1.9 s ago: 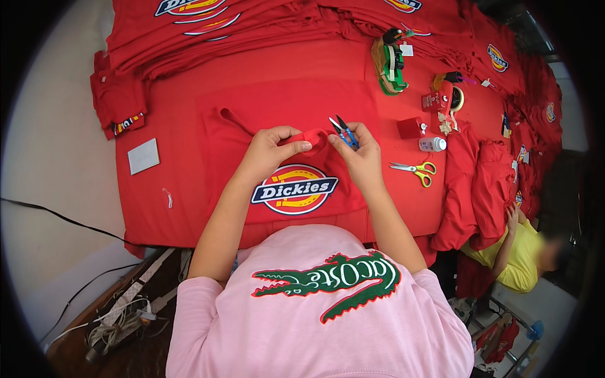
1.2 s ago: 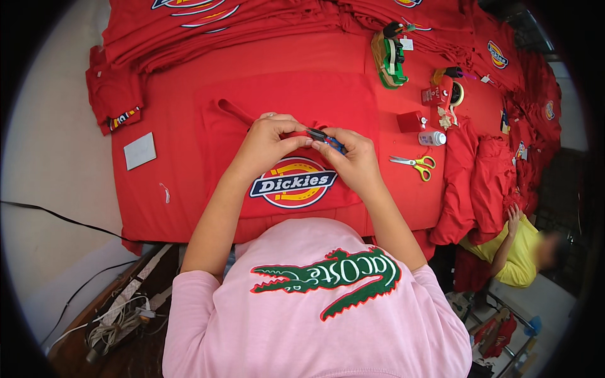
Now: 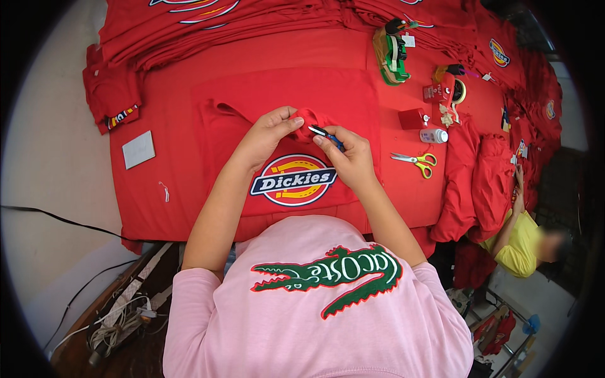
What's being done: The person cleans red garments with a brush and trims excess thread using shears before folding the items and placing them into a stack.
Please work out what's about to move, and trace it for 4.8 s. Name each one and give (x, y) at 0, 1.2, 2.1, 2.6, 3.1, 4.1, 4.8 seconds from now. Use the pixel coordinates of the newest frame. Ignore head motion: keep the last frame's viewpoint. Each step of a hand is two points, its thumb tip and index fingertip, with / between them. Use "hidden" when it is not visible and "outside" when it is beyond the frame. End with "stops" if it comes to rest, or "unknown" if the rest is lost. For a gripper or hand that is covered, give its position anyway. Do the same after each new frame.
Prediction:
blue thread snips: (328, 137) (326, 127) (334, 117) (390, 152) (397, 175) (399, 184) (399, 184)
red Dickies shirt: (293, 148) (293, 148) (297, 147) (295, 142) (291, 145) (291, 166) hidden
left hand: (301, 118)/(308, 119) (306, 125)/(313, 118) (313, 115)/(320, 113) (314, 84)/(318, 69) (206, 194)/(201, 192) (117, 224)/(122, 221) unknown
right hand: (317, 140)/(320, 136) (314, 126)/(317, 125) (324, 119)/(336, 113) (383, 152)/(394, 152) (377, 184)/(385, 184) (472, 191)/(469, 182) unknown

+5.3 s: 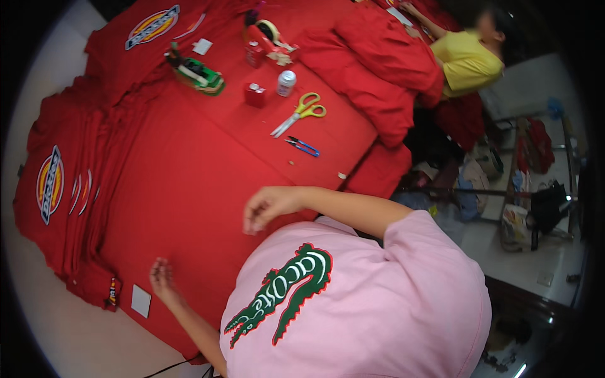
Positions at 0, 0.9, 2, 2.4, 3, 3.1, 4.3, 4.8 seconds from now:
bundle of folded red shirts: (380, 172) (370, 170) (408, 198) (206, 218) (201, 242) stops
red Dickies shirt: hidden hidden hidden hidden hidden hidden (197, 228) (196, 335)
left hand: (157, 269)/(152, 262) (343, 187)/(335, 188) (390, 244)/(374, 214) (261, 286)/(242, 271) (213, 292)/(199, 295) (213, 285)/(193, 291) (219, 243)/(193, 242) (156, 357)/(148, 353)
right hand: (253, 224)/(245, 225) (372, 182)/(367, 179) (420, 231)/(399, 215) (305, 210)/(294, 214) (279, 201)/(271, 202) (271, 204)/(266, 205) (213, 224)/(208, 216) (95, 243)/(112, 247)

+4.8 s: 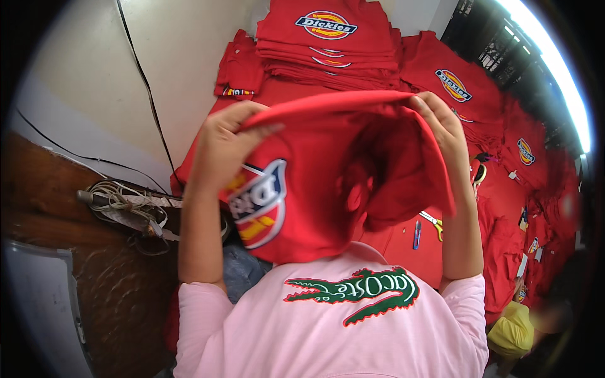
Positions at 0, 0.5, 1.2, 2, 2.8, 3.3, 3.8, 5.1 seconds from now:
red Dickies shirt: (326, 170) (344, 103) (323, 169) (333, 161) (323, 152) (264, 117) (323, 125) (318, 60)
left hand: (276, 128)/(277, 119) (238, 86)/(243, 76) (262, 192)/(262, 190) (297, 155)/(299, 148) (327, 160)/(321, 147) (130, 20)/outside unknown
right hand: (413, 100)/(405, 109) (429, 101)/(429, 95) (371, 122)/(375, 117) (368, 132)/(373, 129) (317, 138)/(320, 135) (369, 212)/(360, 188) unknown

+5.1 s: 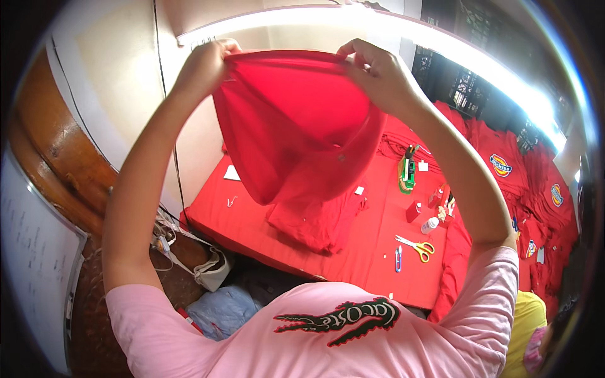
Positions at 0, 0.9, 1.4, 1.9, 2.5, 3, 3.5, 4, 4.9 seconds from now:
red Dickies shirt: (298, 118) (260, 168) (326, 146) (337, 135) (324, 219) (324, 216) (332, 187) (279, 172) (239, 196)
right hand: (353, 66)/(344, 58) (408, 206)/(406, 197) (477, 121)/(480, 114) (467, 173)/(465, 168) (383, 289)/(380, 285) (376, 198)/(373, 203) (422, 155)/(415, 152) (344, 80)/(337, 79) (343, 232)/(343, 230)

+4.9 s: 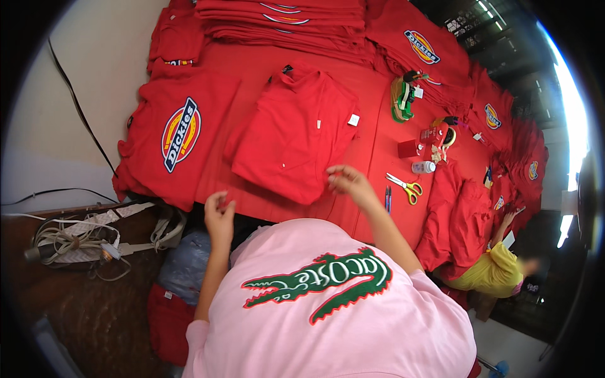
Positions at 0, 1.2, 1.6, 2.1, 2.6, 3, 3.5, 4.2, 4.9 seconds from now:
red shirt: hidden (403, 226) (430, 250) (436, 272) (429, 229) (385, 210) (393, 216) stops
red Dickies shirt: hidden (297, 133) (297, 133) (297, 133) (297, 133) (297, 133) (298, 136) (402, 132) (159, 126)
left hand: (233, 203)/(227, 194) (253, 248)/(266, 233) (264, 265)/(274, 233) (305, 232)/(307, 220) (346, 240)/(354, 236) (310, 226)/(311, 220) (288, 194)/(287, 175) (269, 189)/(274, 168) (146, 205)/(140, 194)
right hand: (332, 175)/(330, 169) (513, 234)/(520, 218) (489, 276)/(507, 247) (488, 255)/(501, 239) (459, 268)/(463, 266) (422, 256)/(423, 249) (313, 187)/(323, 186) (527, 59)/(519, 45) (274, 43)/(264, 40)

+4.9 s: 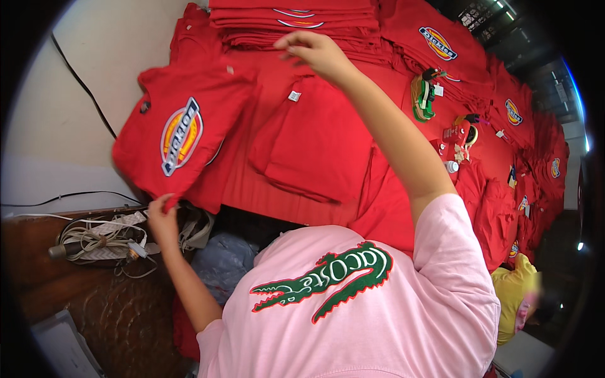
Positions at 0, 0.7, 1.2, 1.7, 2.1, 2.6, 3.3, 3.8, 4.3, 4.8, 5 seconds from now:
red Dickies shirt: (184, 132) (199, 147) stops
red shirt: (320, 137) (343, 137) (392, 54) (361, 98) (365, 140) (337, 164) (389, 132) (360, 145) (366, 145) stops
left hand: (174, 207)/(168, 197) (302, 161)/(300, 165) outside outside (186, 155)/(174, 166) (255, 204)/(254, 183) (271, 131)/(277, 116) (280, 171)/(287, 160) (292, 154)/(302, 149) (282, 143)/(297, 135) (278, 150)/(291, 143)
right hand: (290, 49)/(280, 47) (338, 191)/(354, 166) (440, 107)/(443, 98) (493, 100)/(488, 81) (453, 185)/(456, 180) (409, 201)/(406, 198) (426, 215)/(422, 209) (401, 218)/(398, 210) (387, 211)/(391, 200) (397, 198)/(399, 191) (410, 196)/(408, 189)

